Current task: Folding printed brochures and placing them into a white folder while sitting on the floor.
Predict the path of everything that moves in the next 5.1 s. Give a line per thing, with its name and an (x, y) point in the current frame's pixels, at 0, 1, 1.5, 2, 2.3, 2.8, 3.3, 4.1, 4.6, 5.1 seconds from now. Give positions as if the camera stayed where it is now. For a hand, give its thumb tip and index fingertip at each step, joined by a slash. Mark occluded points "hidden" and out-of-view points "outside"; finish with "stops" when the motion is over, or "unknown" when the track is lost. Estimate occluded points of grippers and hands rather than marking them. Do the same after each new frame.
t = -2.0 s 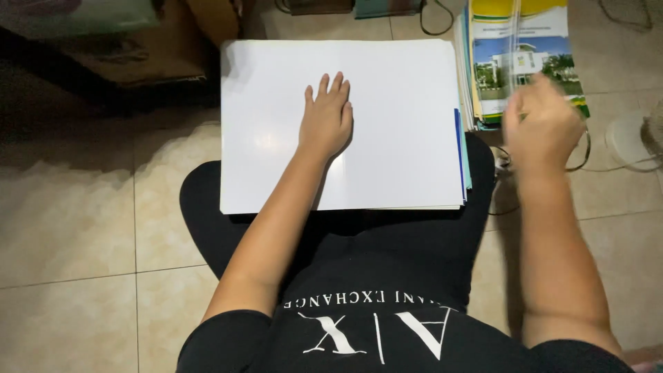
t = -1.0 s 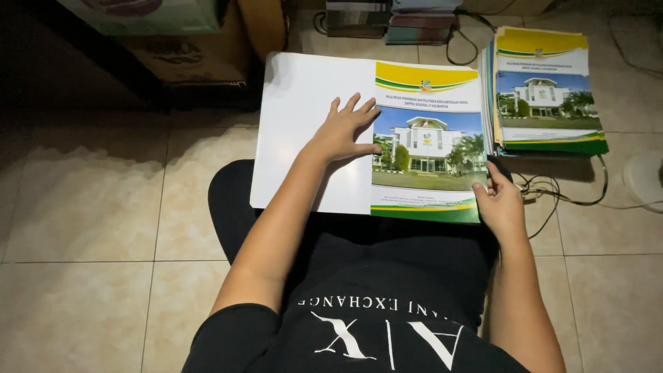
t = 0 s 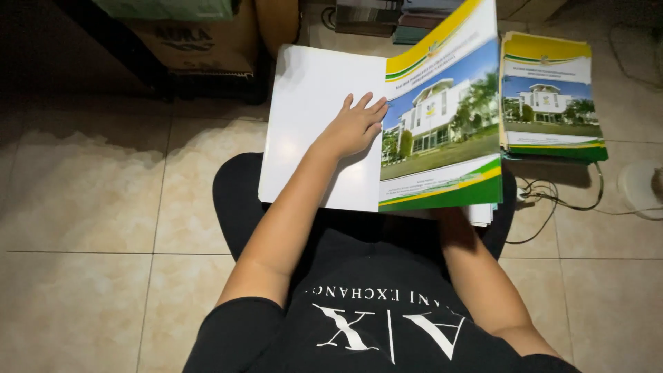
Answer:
yellow and green printed brochure: (439, 119) (381, 131) (380, 137) (380, 132) (377, 131) (380, 131) (378, 134) (375, 134) (382, 116) (380, 139)
left hand: (382, 124)/(388, 107) (367, 111)/(371, 87) (363, 108)/(364, 89) (361, 99)/(359, 82) (359, 114)/(356, 81) (364, 104)/(360, 82) (366, 108)/(359, 86) (385, 84)/(378, 56) (357, 97)/(355, 70) (356, 120)/(354, 95)
right hand: (476, 150)/(472, 138) (380, 150)/(381, 125) (378, 137)/(382, 110) (373, 91)/(380, 63) (372, 112)/(382, 86) (371, 103)/(382, 77) (419, 135)/(433, 116) (415, 136)/(429, 110) (376, 160)/(382, 130) (377, 98)/(385, 73)

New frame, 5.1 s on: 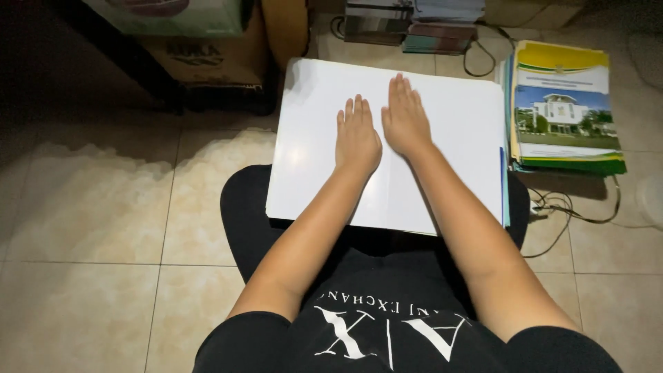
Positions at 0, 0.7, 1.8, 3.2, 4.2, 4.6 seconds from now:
yellow and green printed brochure: (390, 148) (385, 140) (383, 143) (335, 131) stops
yellow and green printed brochure: (566, 108) (566, 108) (566, 108) (566, 108) (580, 96) (573, 95)
left hand: (366, 130)/(364, 104) (356, 125)/(355, 91) (411, 83)/(399, 61) (386, 118)/(377, 97) stops
right hand: (386, 107)/(395, 82) (381, 91)/(395, 65) (434, 139)/(453, 118) (515, 147)/(529, 141) (534, 155)/(541, 144) (529, 153)/(536, 145)

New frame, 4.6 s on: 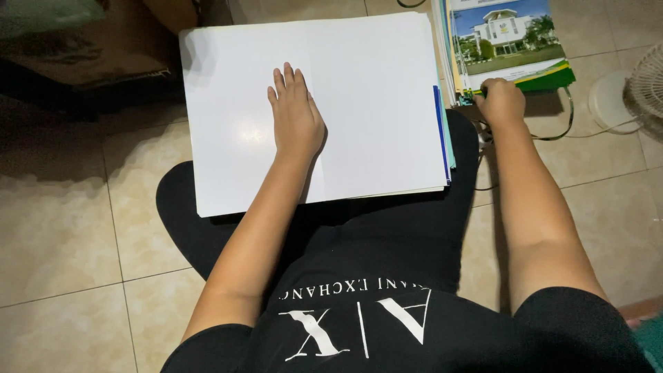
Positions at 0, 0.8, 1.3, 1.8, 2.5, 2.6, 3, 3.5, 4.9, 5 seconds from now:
yellow and green printed brochure: (508, 31) (408, 112) (399, 110) (385, 114) (398, 96) (394, 87) (319, 121) (319, 112) (325, 119) (323, 119)
left hand: (305, 98)/(297, 74) (310, 99)/(300, 76) (324, 109)/(319, 80) (337, 129)/(327, 88) (334, 130)/(331, 91) (329, 120)/(329, 87) (215, 94)/(201, 54) (308, 95)/(299, 67) (284, 107)/(274, 73) (293, 100)/(278, 74)
right hand: (479, 99)/(485, 89) (450, 163)/(464, 128) (466, 151)/(471, 125) (460, 150)/(460, 125) (488, 107)/(468, 86) (465, 108)/(449, 87) (328, 144)/(330, 110) (326, 135)/(325, 103) (375, 97)/(391, 71) (377, 118)/(392, 92)

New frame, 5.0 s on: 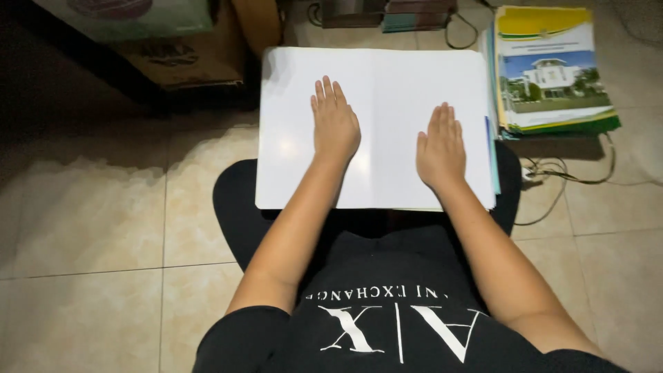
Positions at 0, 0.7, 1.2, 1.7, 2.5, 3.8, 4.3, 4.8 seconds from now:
left hand: (346, 110)/(335, 86) (369, 66)/(357, 44) (343, 99)/(340, 71) (340, 106)/(335, 75) (342, 111)/(336, 81) (376, 104)/(368, 73) (340, 100)/(336, 70) (354, 100)/(340, 72)
right hand: (423, 133)/(438, 111) (416, 131)/(430, 108) (380, 158)/(384, 128) (375, 65)/(385, 36) (370, 83)/(376, 52) (413, 116)/(427, 89) (364, 131)/(366, 99) (360, 97)/(370, 71)

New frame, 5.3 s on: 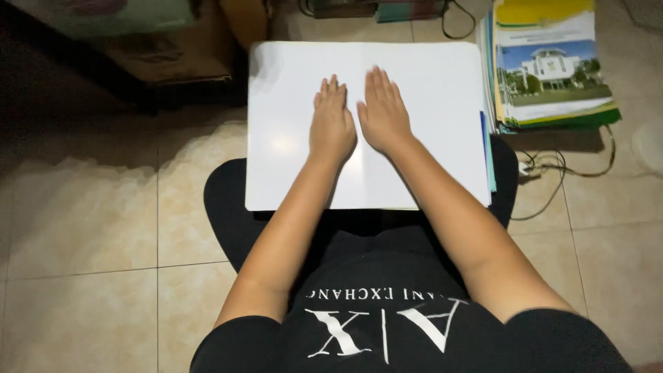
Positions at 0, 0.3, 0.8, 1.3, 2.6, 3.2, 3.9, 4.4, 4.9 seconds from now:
yellow and green printed brochure: (365, 125) (349, 123) (324, 125) (324, 125) (324, 125) (324, 125) hidden hidden hidden
yellow and green printed brochure: (550, 63) (550, 63) (550, 63) (557, 71) (425, 120) (423, 118) (363, 123) stops
left hand: (343, 109)/(343, 87) (357, 113)/(355, 87) (352, 104)/(342, 83) (354, 108)/(344, 86) (376, 136)/(372, 96) (373, 134)/(371, 95) (254, 99)/(249, 62) (351, 102)/(347, 75) (344, 95)/(338, 71)
right hand: (362, 105)/(371, 76) (364, 161)/(363, 128) (524, 130)/(528, 115) (560, 93)/(555, 90) (496, 166)/(494, 150) (528, 128)/(483, 128) (364, 152)/(365, 125) (364, 133)/(362, 106) (360, 119)/(362, 89)

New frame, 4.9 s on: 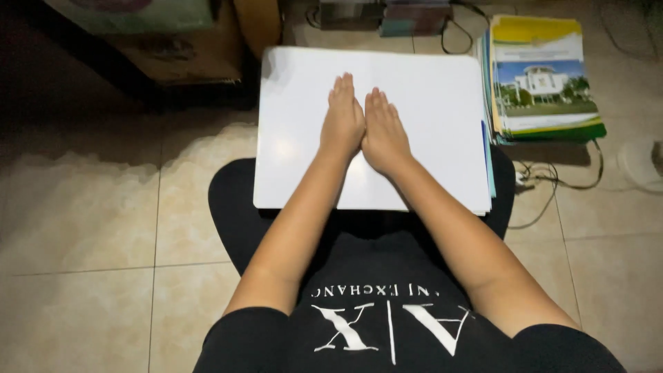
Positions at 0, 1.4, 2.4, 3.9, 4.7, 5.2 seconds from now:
yellow and green printed brochure: (371, 130) (372, 129) (368, 126) (380, 109) (375, 122) (367, 130)
left hand: (353, 101)/(349, 78) (348, 103)/(346, 78) (379, 106)/(365, 77) (349, 92)/(349, 59) (365, 107)/(355, 80) (382, 94)/(371, 69)
right hand: (367, 126)/(371, 96) (359, 84)/(369, 56) (422, 131)/(443, 108) (373, 138)/(382, 105) (429, 113)/(446, 91) (419, 117)/(436, 97)

